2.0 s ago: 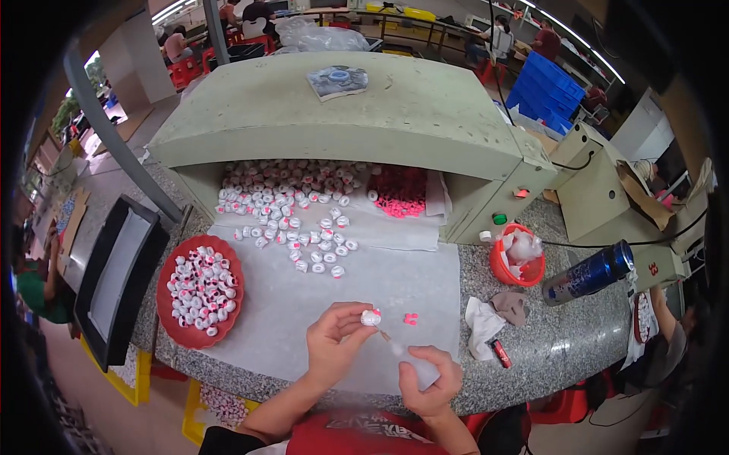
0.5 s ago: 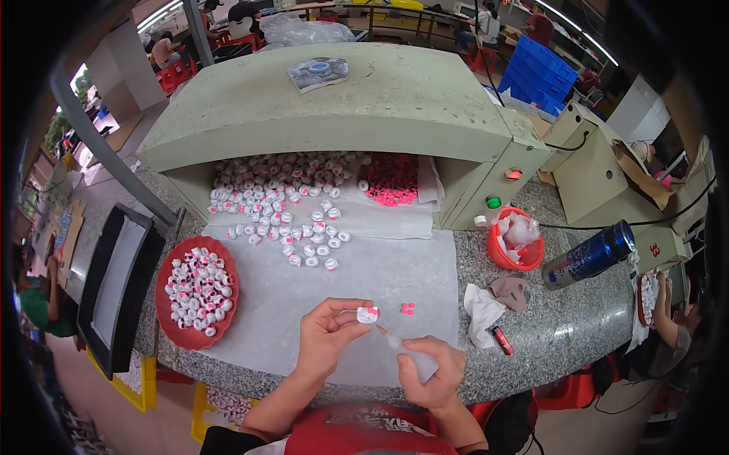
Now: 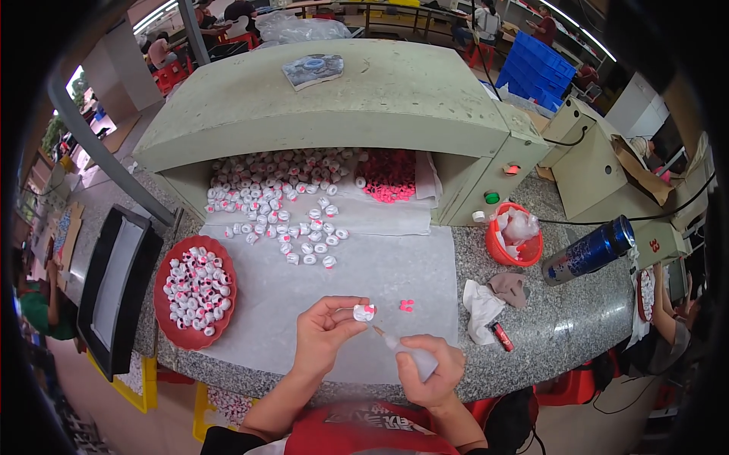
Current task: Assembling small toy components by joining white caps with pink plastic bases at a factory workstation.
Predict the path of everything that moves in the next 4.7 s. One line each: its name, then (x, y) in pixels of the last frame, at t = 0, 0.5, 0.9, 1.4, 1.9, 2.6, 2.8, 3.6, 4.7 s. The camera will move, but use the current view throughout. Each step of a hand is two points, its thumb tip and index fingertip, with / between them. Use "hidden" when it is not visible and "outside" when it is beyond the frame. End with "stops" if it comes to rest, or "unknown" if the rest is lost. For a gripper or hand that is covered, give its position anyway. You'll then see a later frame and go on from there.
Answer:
translucent glue squeeze bottle: (413, 357) (412, 309) (412, 336) (414, 338) (416, 341) (403, 336) (370, 341) (417, 330) (410, 356)
white toy cap with pink bow: (363, 312) (356, 309) (370, 316) (375, 330) (380, 331) (364, 329) hidden hidden hidden
white toy cap with pink bow: (329, 262) (329, 262) (329, 262) (329, 262) (329, 262) (329, 262) (329, 262) (352, 306) (360, 311)
small pink plastic base: (406, 308) (401, 307) (378, 328) (379, 333) (384, 334) (369, 331) hidden hidden hidden
left hand: (360, 324)/(355, 300) (357, 321)/(352, 299) (369, 328)/(368, 305) (366, 339)/(373, 319) (373, 334)/(379, 320) (355, 334)/(359, 319) (261, 298)/(255, 286) (355, 318)/(351, 293) (360, 323)/(353, 300)
right hand: (404, 350)/(414, 336) (412, 311)/(413, 299) (382, 335)/(391, 320) (381, 338)/(398, 326) (385, 337)/(389, 325) (371, 335)/(374, 326) (346, 339)/(347, 330) (404, 335)/(418, 312) (395, 350)/(403, 337)

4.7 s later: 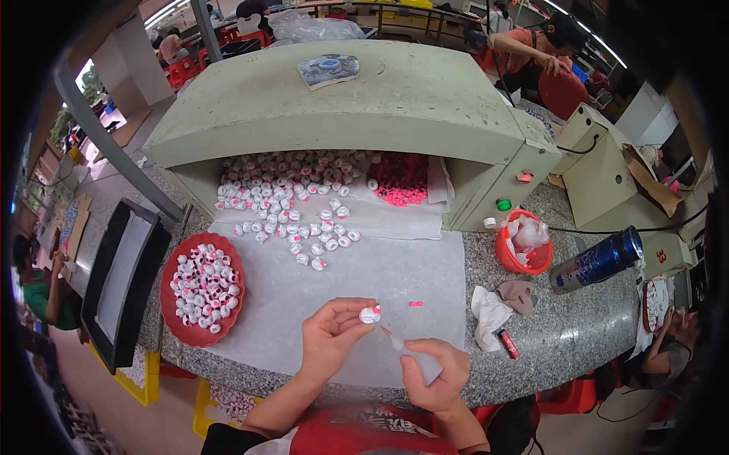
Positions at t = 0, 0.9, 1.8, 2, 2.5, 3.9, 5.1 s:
translucent glue squeeze bottle: (419, 362) (426, 335) (422, 309) (432, 331) (422, 333) (420, 351) (422, 311)
white toy cap with pink bow: (370, 315) (367, 310) (361, 311) (368, 315) (366, 315) (379, 338) hidden
small pink plastic base: (416, 304) (416, 304) (410, 306) (397, 324) (412, 327) (385, 340) hidden
left hand: (369, 327)/(364, 303) (364, 326)/(361, 300) (359, 324)/(357, 301) (366, 328)/(364, 306) (367, 326)/(364, 305) (380, 348)/(383, 327) (263, 278)/(252, 262)
right hand: (404, 355)/(413, 342) (421, 338)/(425, 325) (415, 310)/(420, 303) (402, 329)/(405, 327) (414, 333)/(419, 326) (389, 345)/(390, 331) (395, 308)/(395, 302)

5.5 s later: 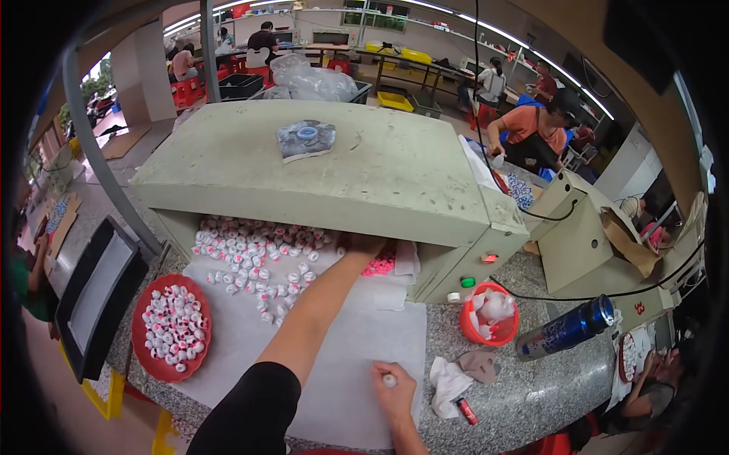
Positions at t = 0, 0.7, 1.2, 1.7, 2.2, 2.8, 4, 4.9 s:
translucent glue squeeze bottle: (390, 380) (415, 373) (390, 383) (363, 432) (359, 433) (365, 432) (395, 349) (377, 398)
white toy cap with pink bow: hidden hidden (324, 362) (323, 381) (322, 385) (323, 386) (325, 382) (328, 381)
left hand: (391, 237)/(390, 227) (355, 316)/(358, 304) (322, 370)/(325, 351) (325, 390)/(318, 371) (324, 393)/(320, 374) (323, 396)/(321, 374) (325, 392)/(323, 373) (327, 391)/(325, 370)
right hand: (373, 369)/(376, 364) (399, 360)/(402, 357) (376, 388)/(393, 366) (350, 426)/(360, 413) (344, 426)/(352, 415) (351, 427)/(360, 416) (379, 354)/(384, 347) (346, 394)/(348, 389)

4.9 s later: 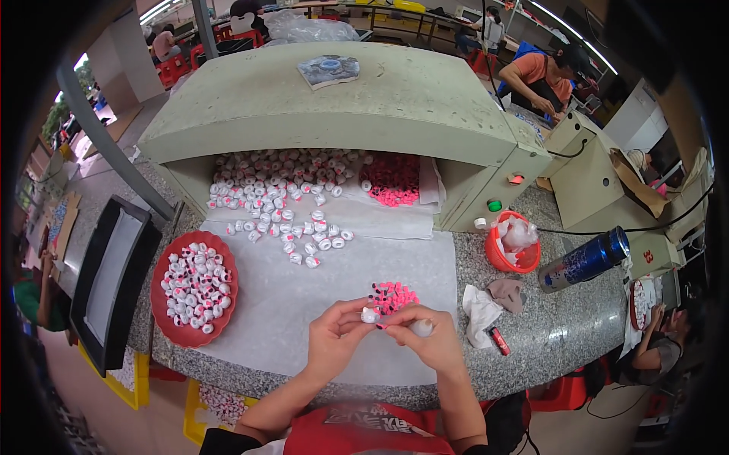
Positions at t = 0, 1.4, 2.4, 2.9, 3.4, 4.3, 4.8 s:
translucent glue squeeze bottle: (421, 328) (412, 335) (408, 334) (384, 323) (418, 315) (412, 358) (419, 358)
white toy cap with pink bow: (370, 315) (374, 327) (370, 330) hidden hidden hidden hidden
white toy cap with pink bow: (312, 262) (312, 262) (312, 262) (312, 262) (354, 299) (363, 318) (366, 318)
small pink plastic base: (382, 326) (379, 330) (365, 328) hidden hidden hidden hidden
left hand: (369, 326)/(367, 304) (370, 333)/(374, 319) (364, 341)/(367, 320) (259, 277)/(253, 261) (359, 309)/(356, 292) (366, 325)/(359, 307) (365, 328)/(362, 305)
right hand: (391, 327)/(392, 321) (381, 335)/(387, 325) (374, 337)/(375, 324) (360, 326)/(372, 309) (407, 328)/(419, 307) (397, 352)/(406, 340) (404, 354)/(414, 342)

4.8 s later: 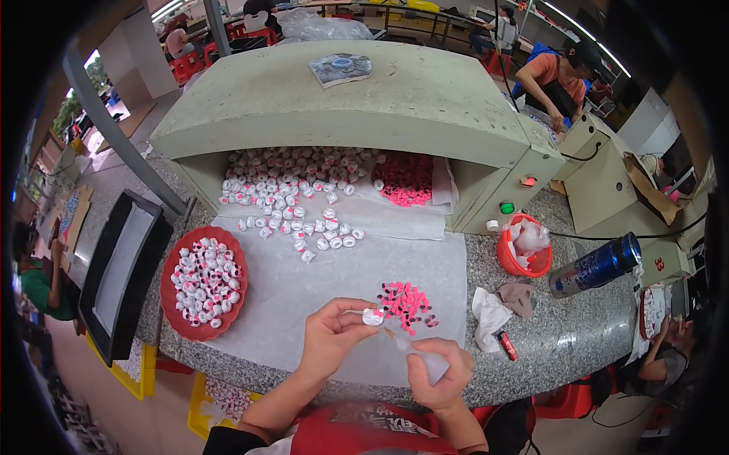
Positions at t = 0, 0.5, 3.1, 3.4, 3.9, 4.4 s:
translucent glue squeeze bottle: (425, 361) (424, 362) (420, 331) (416, 333) (416, 339) (415, 339)
white toy cap with pink bow: (372, 317) (372, 319) (367, 322) (375, 329) stops
left hand: (373, 327)/(370, 305) (372, 331)/(368, 309) (368, 334)/(368, 312) (369, 338)/(374, 319) (375, 335)/(382, 319) (374, 337)/(381, 320)
right hand: (409, 355)/(420, 344) (410, 356)/(419, 345) (391, 333)/(395, 328) (384, 335)/(389, 329) stops

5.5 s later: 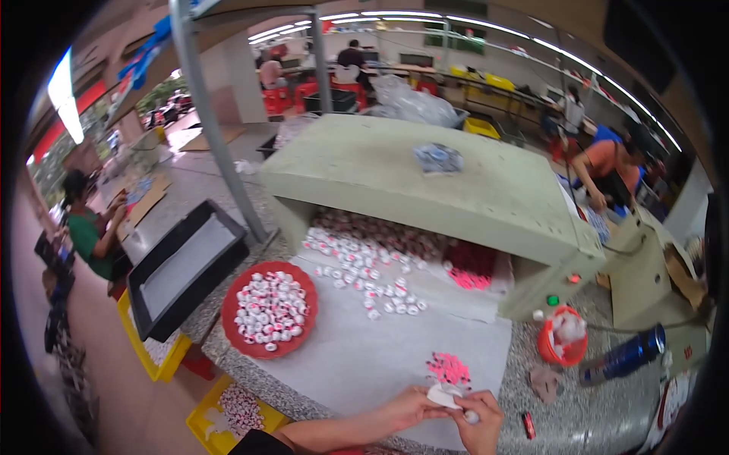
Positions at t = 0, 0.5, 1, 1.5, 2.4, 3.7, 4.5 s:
translucent glue squeeze bottle: (470, 416) (482, 417) (454, 400) (453, 410) (450, 408) (474, 387) (458, 412)
white toy cap with pink bow: hidden hidden (379, 361) (279, 376) (279, 376) (420, 355) (430, 362)
white wiping cloth: (443, 396) (532, 383) stops
left hand: (441, 399)/(451, 393) (446, 390)/(452, 371) (376, 370)/(373, 354) unknown
right hand: (453, 407)/(459, 400) (463, 408)/(477, 389) (433, 387)/(435, 388) (428, 399)/(432, 400) (426, 400)/(430, 399) (461, 397)/(476, 376) (447, 409)/(459, 397)

